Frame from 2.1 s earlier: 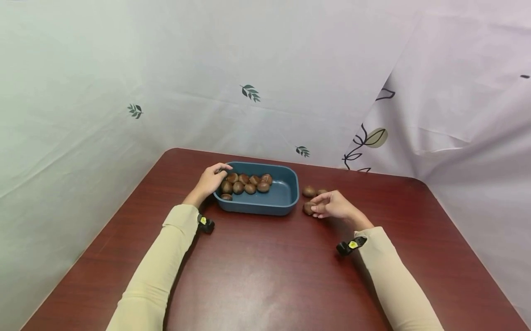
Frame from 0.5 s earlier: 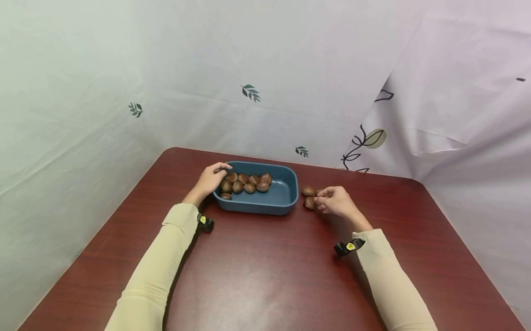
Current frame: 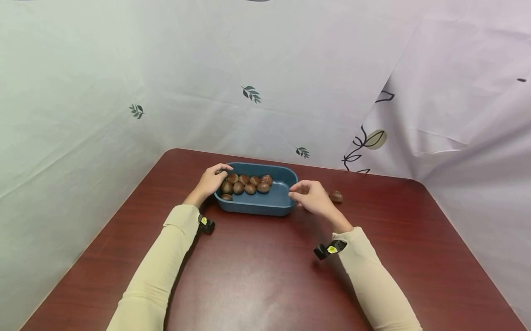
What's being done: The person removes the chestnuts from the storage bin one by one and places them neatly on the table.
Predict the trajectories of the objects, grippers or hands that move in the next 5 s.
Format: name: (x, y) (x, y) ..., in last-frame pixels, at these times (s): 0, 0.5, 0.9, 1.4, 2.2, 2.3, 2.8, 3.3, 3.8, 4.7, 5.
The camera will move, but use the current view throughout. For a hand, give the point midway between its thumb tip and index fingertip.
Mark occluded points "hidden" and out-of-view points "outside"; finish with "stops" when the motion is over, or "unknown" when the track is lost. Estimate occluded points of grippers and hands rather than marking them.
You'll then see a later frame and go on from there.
right hand: (286, 194) (269, 194) (261, 195) (250, 195) (240, 192) (240, 191) (249, 186) (253, 184) (247, 196) (245, 186) (247, 185)

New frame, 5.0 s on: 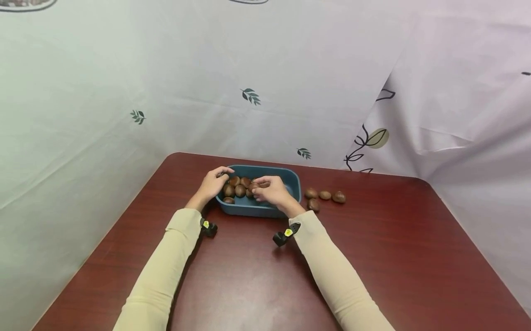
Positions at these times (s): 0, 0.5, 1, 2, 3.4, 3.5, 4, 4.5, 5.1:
brown chestnut: (256, 190) (259, 190) (268, 188) (294, 192) (325, 203) stops
right hand: (248, 187) (252, 188) (264, 189) (292, 190) (326, 201) stops

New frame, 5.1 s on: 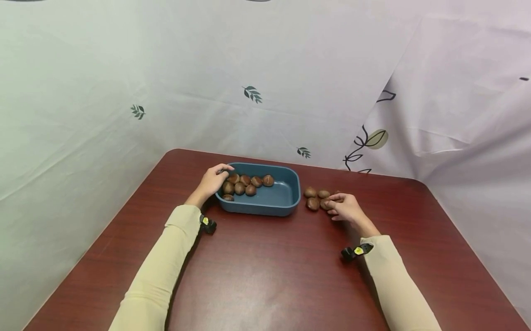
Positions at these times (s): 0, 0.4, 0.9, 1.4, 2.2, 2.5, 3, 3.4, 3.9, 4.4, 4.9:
right hand: (325, 202) (330, 199) (324, 193) (306, 187) (271, 191) (262, 192) (252, 192) (245, 192) (239, 191) (241, 188) (245, 186)

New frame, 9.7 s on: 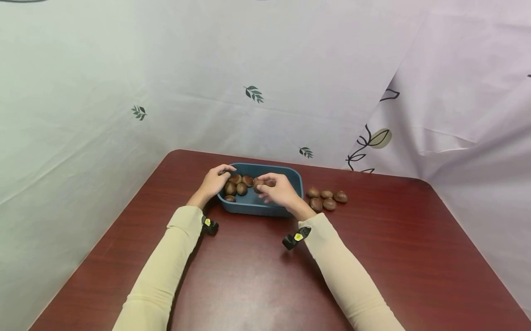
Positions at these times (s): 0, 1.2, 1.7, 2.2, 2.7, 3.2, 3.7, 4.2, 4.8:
brown chestnut: (259, 185) (292, 191) (306, 192) (322, 195) (333, 199) (340, 203) (342, 204) (343, 208) (342, 209)
right hand: (253, 184) (290, 189) (304, 191) (321, 193) (333, 199) (340, 202) (342, 202) (341, 206) (341, 207)

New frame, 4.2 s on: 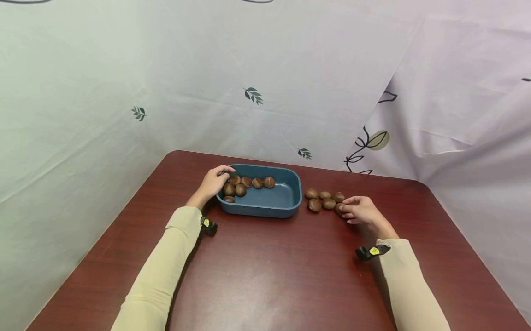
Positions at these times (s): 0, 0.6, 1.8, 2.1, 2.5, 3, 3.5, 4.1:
right hand: (339, 207) (339, 208) (330, 202) (325, 195) (289, 188) (256, 191) (239, 193) (231, 196)

